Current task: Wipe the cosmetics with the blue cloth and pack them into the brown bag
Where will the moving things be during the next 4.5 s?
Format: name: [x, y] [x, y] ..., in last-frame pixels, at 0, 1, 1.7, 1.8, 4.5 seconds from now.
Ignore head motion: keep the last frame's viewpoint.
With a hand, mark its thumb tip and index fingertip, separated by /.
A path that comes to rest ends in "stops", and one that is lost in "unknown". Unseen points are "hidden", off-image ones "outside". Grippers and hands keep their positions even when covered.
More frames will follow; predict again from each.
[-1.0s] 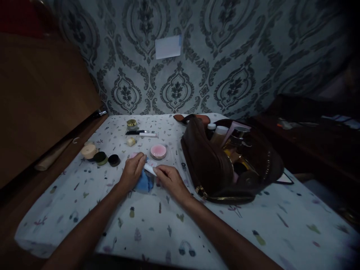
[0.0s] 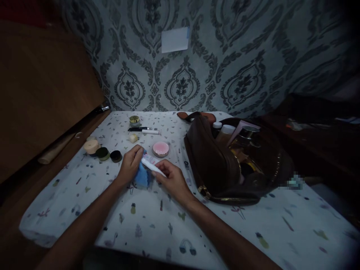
blue cloth: [142, 175] hidden [139, 193] [139, 195] hidden
white tube with black cap: [152, 166] [150, 159] [150, 180] [150, 182] [308, 133]
right hand: [151, 172]/[154, 170] [154, 165]/[152, 173] [157, 164]/[153, 166] [158, 164]/[156, 166] [310, 130]/[308, 132]

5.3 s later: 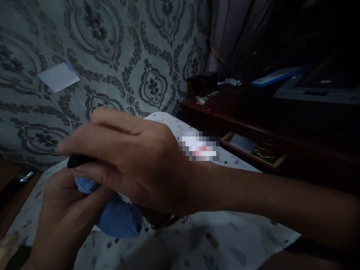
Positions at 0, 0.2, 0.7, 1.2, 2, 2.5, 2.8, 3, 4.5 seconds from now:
blue cloth: hidden [98, 213] [125, 207] [124, 214] stops
white tube with black cap: [102, 161] [93, 162] [155, 133] [131, 156] hidden hidden hidden hidden hidden

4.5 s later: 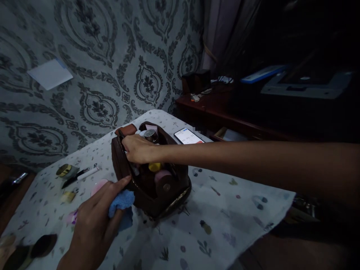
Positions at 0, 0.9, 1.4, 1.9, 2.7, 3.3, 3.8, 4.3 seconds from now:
blue cloth: [122, 205] [122, 204] [123, 205] [123, 202] [112, 233] [105, 234] [82, 219] [76, 222]
left hand: [124, 200]/[129, 179] [125, 200]/[130, 179] [122, 199]/[128, 177] [122, 197]/[122, 175] [112, 232]/[115, 211] [98, 237]/[105, 232] [83, 218]/[81, 210] [64, 221]/[72, 211]
right hand: [130, 157]/[127, 155] [129, 156]/[127, 154] [131, 157]/[125, 148] [123, 150]/[117, 138] outside [95, 236]/[99, 226] [93, 246]/[98, 238] [91, 248]/[100, 240]

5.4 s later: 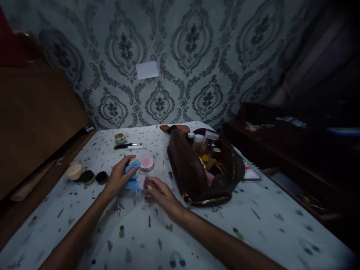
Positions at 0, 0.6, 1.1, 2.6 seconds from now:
blue cloth: [132, 173] [144, 185] [141, 186] [137, 177]
small pale yellow jar: [131, 160] [151, 179] [150, 182] [143, 192]
left hand: [136, 165]/[135, 158] [147, 174]/[144, 180] [138, 171]/[144, 167] [135, 165]/[140, 166]
right hand: [145, 186]/[144, 180] [149, 185]/[147, 178] [146, 189]/[152, 181] [146, 195]/[145, 190]

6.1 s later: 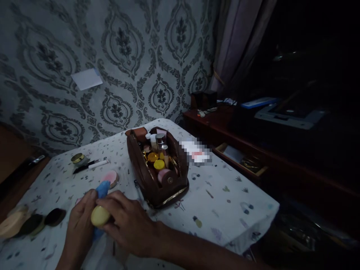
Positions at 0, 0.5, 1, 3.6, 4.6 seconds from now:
blue cloth: [102, 194] [129, 212] [137, 190] [146, 192] [100, 178]
small pale yellow jar: [100, 215] [132, 188] [146, 156] [150, 167] hidden
left hand: [98, 195]/[99, 208] [129, 188]/[137, 179] [134, 192]/[145, 175] [137, 192]/[147, 172] [94, 179]/[99, 172]
right hand: [97, 228]/[93, 202] [133, 194]/[129, 180] [151, 160]/[145, 155] [175, 202]/[164, 195] [121, 227]/[116, 229]

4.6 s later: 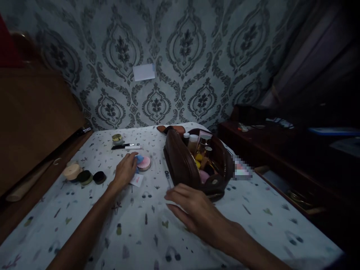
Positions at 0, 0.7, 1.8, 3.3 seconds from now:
blue cloth: [139, 159] [149, 164] [145, 176] [139, 176]
round pink-lidded jar: [145, 163] [148, 170] [153, 172] [150, 178]
left hand: [136, 158]/[139, 154] [151, 169]/[148, 158] [146, 172]/[149, 168] [140, 169]/[145, 170]
right hand: [170, 204]/[165, 204] [155, 171]/[155, 167] [151, 178]/[154, 173] [148, 181]/[148, 172]

